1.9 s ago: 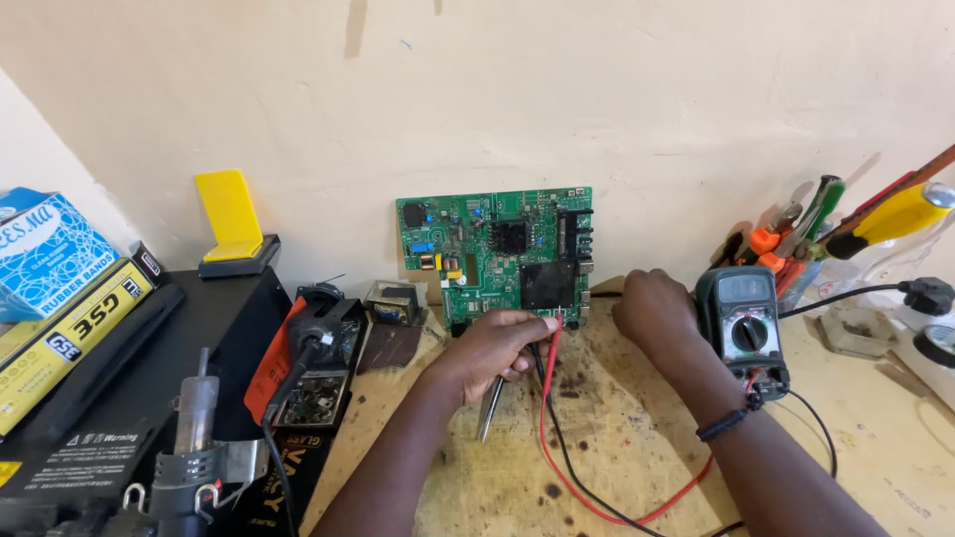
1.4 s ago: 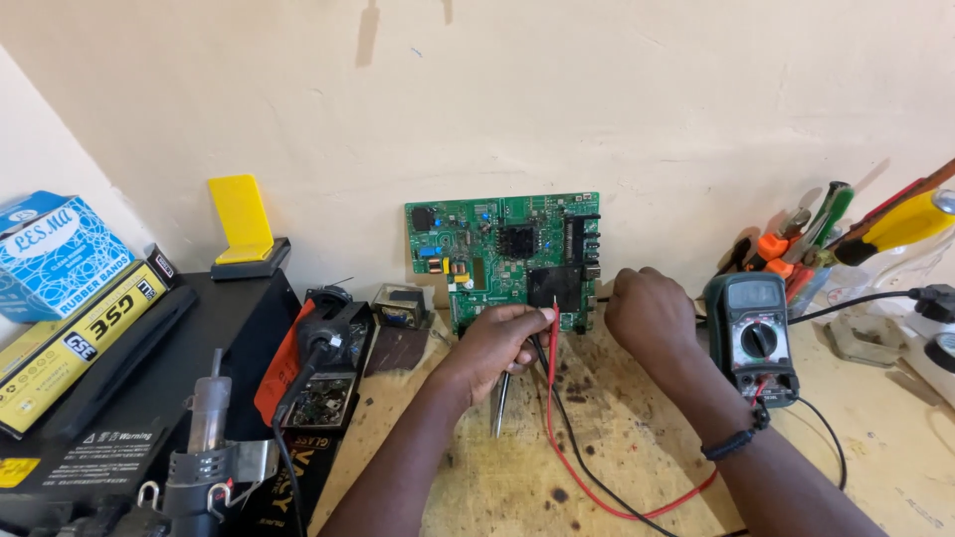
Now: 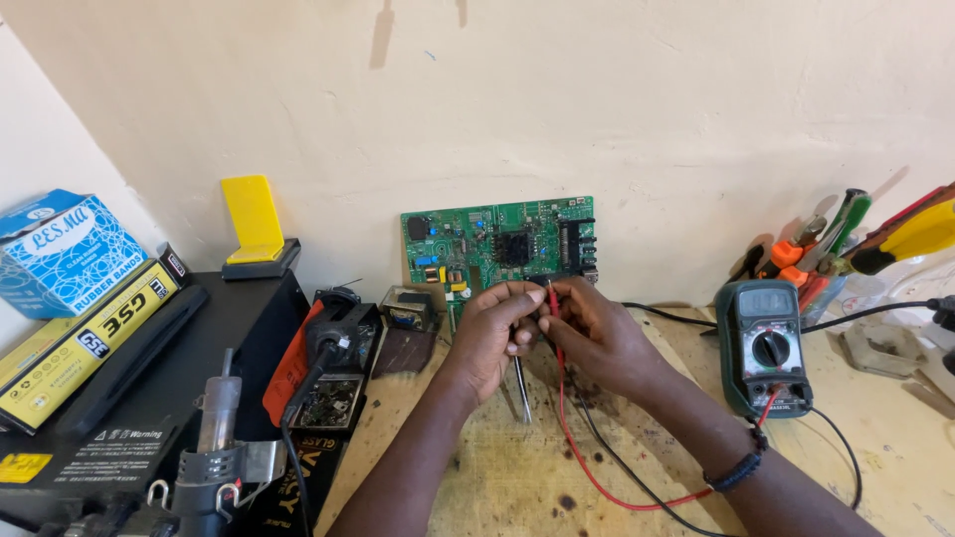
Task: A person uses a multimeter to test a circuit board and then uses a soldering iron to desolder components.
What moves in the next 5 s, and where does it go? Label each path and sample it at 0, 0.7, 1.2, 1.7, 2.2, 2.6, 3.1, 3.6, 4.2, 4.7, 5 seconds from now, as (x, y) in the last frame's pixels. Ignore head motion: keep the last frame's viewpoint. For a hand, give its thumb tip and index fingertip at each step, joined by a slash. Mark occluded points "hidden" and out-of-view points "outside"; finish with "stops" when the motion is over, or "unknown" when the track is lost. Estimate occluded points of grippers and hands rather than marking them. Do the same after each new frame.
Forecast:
green circuit board: (501, 257) (501, 257) (501, 257) (500, 274) (514, 275) (539, 271) stops
metal tweezers: (521, 385) (491, 353) (515, 331) (593, 261) (614, 248) (648, 238) stops
red and black multimeter probes: (554, 318) (537, 353) (522, 385) stops
left hand: (539, 298)/(543, 294) (483, 264)/(485, 261) (490, 268)/(496, 259) (425, 255)/(434, 255) (430, 257)/(416, 252) (453, 265)/(441, 253) (454, 266)/(443, 252) (451, 274)/(446, 252) (444, 277)/(445, 253) (454, 261)/(451, 244) (465, 260)/(449, 246)
right hand: (547, 323)/(542, 295) (537, 366)/(522, 337) (525, 353)/(518, 331) (595, 282)/(593, 269) (608, 268)/(596, 270) (633, 262)/(626, 261) stops

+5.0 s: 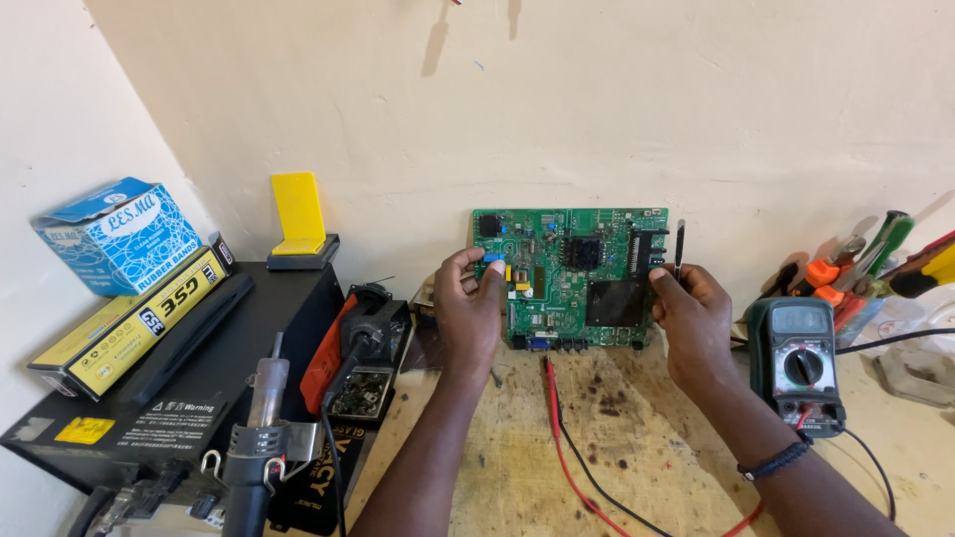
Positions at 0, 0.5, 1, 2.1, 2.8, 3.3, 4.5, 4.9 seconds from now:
green circuit board: (569, 277) (567, 276) (568, 276) (567, 274) (570, 285) (566, 285) (581, 287) (591, 288)
metal tweezers: (679, 251) (682, 250) (681, 250) (674, 250) (694, 253) (699, 250) (620, 316) (609, 340)
left hand: (495, 263)/(479, 249) (487, 255)/(474, 255) (487, 264)/(477, 253) (490, 265)/(483, 256) (489, 257)/(503, 265) (479, 251)/(489, 259) (501, 260)/(514, 263) (504, 265)/(517, 261)
right hand: (659, 274)/(653, 271) (659, 276)/(655, 275) (659, 276)/(654, 275) (660, 275)/(649, 273) (669, 271)/(657, 283) (692, 239)/(670, 251) (580, 307)/(577, 297) (570, 313)/(553, 292)

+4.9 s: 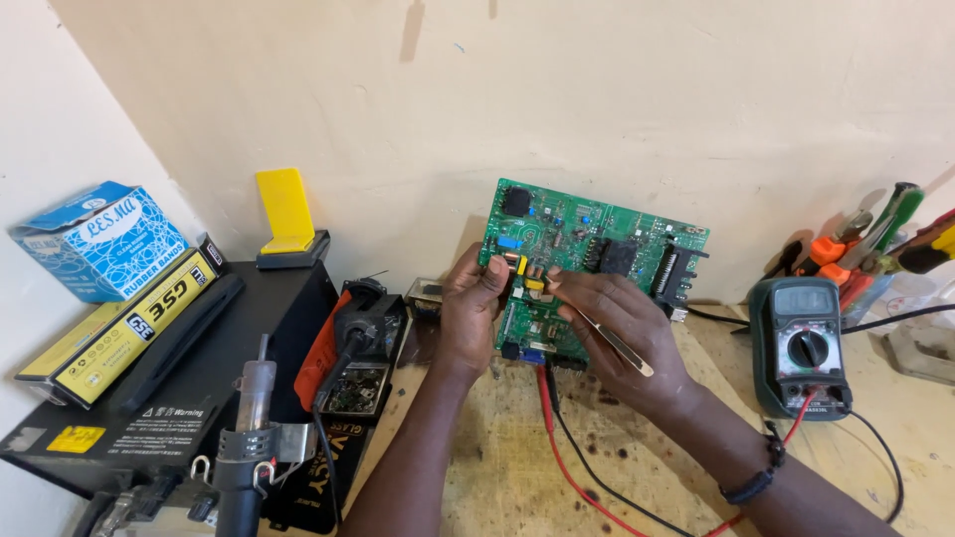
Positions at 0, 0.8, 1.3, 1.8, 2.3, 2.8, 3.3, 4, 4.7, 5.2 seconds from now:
green circuit board: (588, 276) (596, 278) (586, 286) (572, 302) (579, 307) (586, 316) (590, 315) (565, 287) (584, 277) (583, 275)
metal tweezers: (604, 331) (611, 337) (599, 340) (642, 326) (674, 319) (711, 310) (754, 300) (718, 275) (530, 260) (528, 238)
left hand: (497, 256)/(511, 251) (506, 260)/(513, 245) (492, 258)/(500, 248) (503, 258)/(504, 277) (492, 261)/(497, 278) (498, 260)/(504, 278) (490, 255)/(496, 276) (466, 250)/(464, 250) (490, 253)/(504, 244) (487, 247)/(503, 243)
right hand: (563, 304)/(545, 283) (583, 304)/(560, 272) (572, 309)/(544, 285) (607, 281)/(594, 266) (690, 239)/(662, 237) (668, 236)/(638, 241) (695, 237)/(646, 246) (673, 235)/(658, 207) (505, 232)/(516, 224) (505, 221)/(510, 223)

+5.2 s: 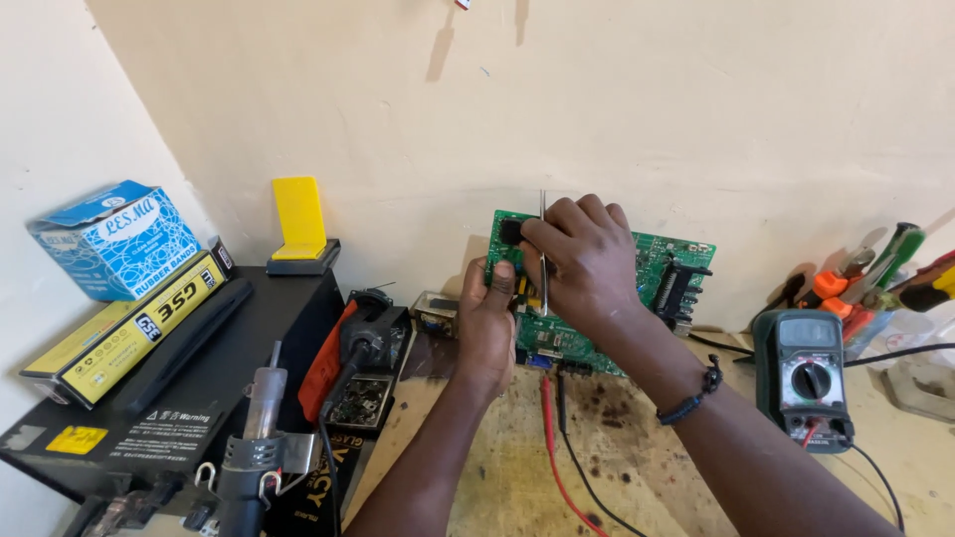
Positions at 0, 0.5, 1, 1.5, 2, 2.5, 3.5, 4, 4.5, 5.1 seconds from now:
green circuit board: (594, 295) (577, 295) (561, 303) (565, 295) (570, 295) (565, 287) (574, 296) (569, 296) (551, 296) (548, 294)
metal tweezers: (543, 257) (663, 257) (593, 271) (621, 277) (631, 274) (615, 269) (459, 254) (470, 273) (459, 275) (471, 279)
left hand: (501, 264)/(516, 260) (487, 264)/(495, 264) (481, 256)/(489, 245) (465, 263)/(466, 258) (485, 258)/(478, 252) (602, 320)/(598, 297) (419, 257)/(442, 246) (492, 260)/(495, 242) (477, 261)/(480, 248) (490, 264)/(484, 256)
right hand: (522, 238)/(526, 241) (650, 225)/(634, 188) (602, 269)/(578, 250) (611, 270)/(605, 222) (619, 265)/(620, 251) (623, 269)/(598, 253) (619, 259)/(602, 236) (618, 267)/(597, 245) (597, 281)/(568, 263) (590, 286)/(563, 269)

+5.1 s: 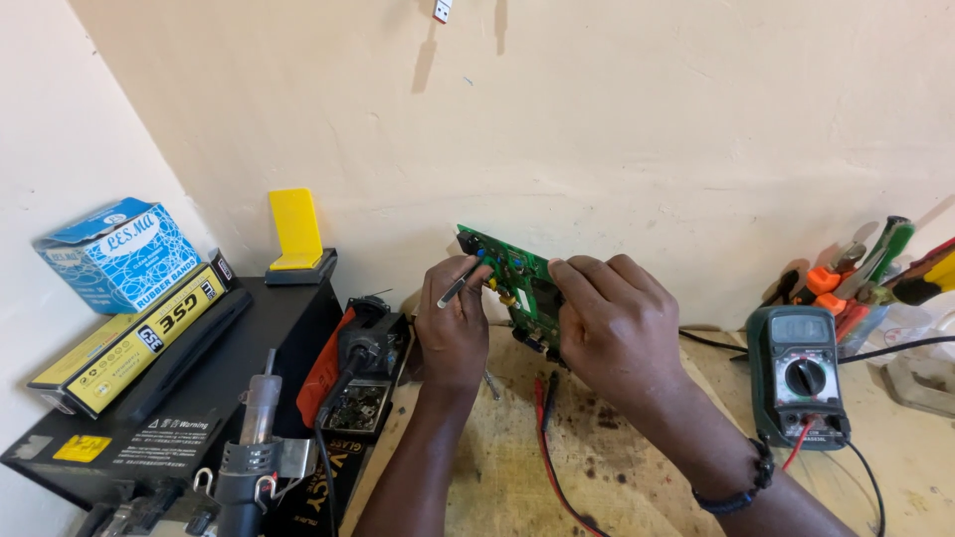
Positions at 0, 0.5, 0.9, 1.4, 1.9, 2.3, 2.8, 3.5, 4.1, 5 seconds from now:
green circuit board: (534, 295) (532, 294) (530, 292) (531, 294) (530, 292) (527, 292) (526, 293) (518, 290) (472, 275) (519, 341)
metal tweezers: (461, 282) (473, 289) (481, 291) (482, 293) (478, 290) (479, 292) (480, 293) (474, 270) (435, 292) (418, 299)
left hand: (479, 267)/(473, 260) (491, 268)/(481, 267) (494, 269)/(484, 267) (495, 270)/(487, 266) (495, 271)/(487, 267) (493, 268)/(485, 267) (492, 268)/(486, 266) (481, 263)/(478, 253) (462, 282)/(458, 268) (434, 286)/(436, 283)
right hand: (576, 286)/(549, 270) (573, 288)/(548, 271) (571, 287)/(547, 271) (574, 288)/(547, 274) (570, 290)/(546, 273) (570, 292)/(544, 277) (568, 289)/(544, 272) (558, 297)/(532, 288) (446, 344)/(448, 337) (341, 386)/(320, 369)

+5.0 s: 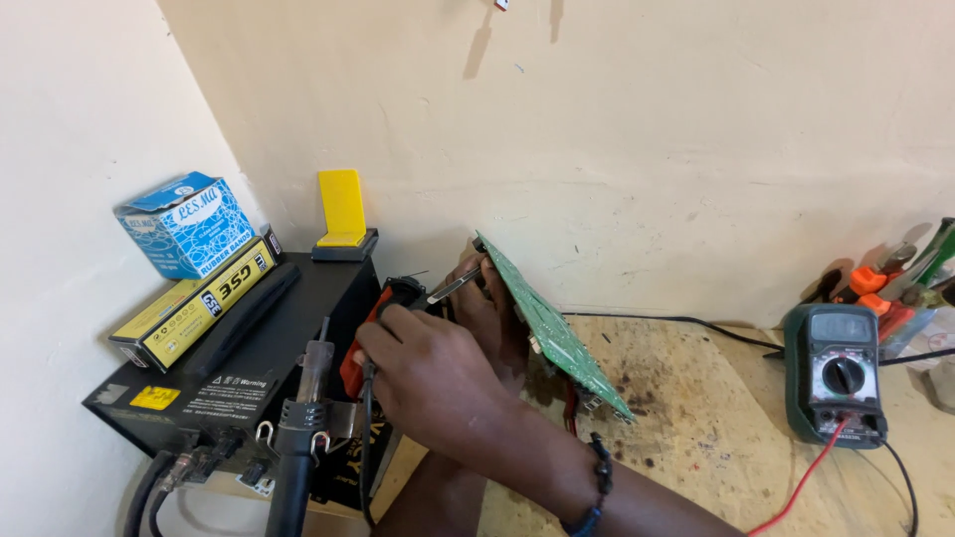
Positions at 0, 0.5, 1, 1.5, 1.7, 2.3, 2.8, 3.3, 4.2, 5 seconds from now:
green circuit board: (549, 331) (571, 358) (589, 359) stops
metal tweezers: (452, 285) (474, 290) (489, 288) stops
black soldering iron: (379, 351) (645, 197) (646, 235) (639, 244) (634, 248) (631, 252) (625, 257) stops
left hand: (469, 274)/(469, 271) (512, 271)/(518, 265) (531, 281)/(533, 274) (523, 276)/(522, 270) stops
right hand: (383, 364)/(364, 347) (684, 167)/(647, 182) (701, 208)/(652, 224) (687, 205)/(645, 228) (672, 210)/(639, 234) (664, 214)/(634, 241) (647, 216)/(628, 244) (647, 220)/(632, 253) stops

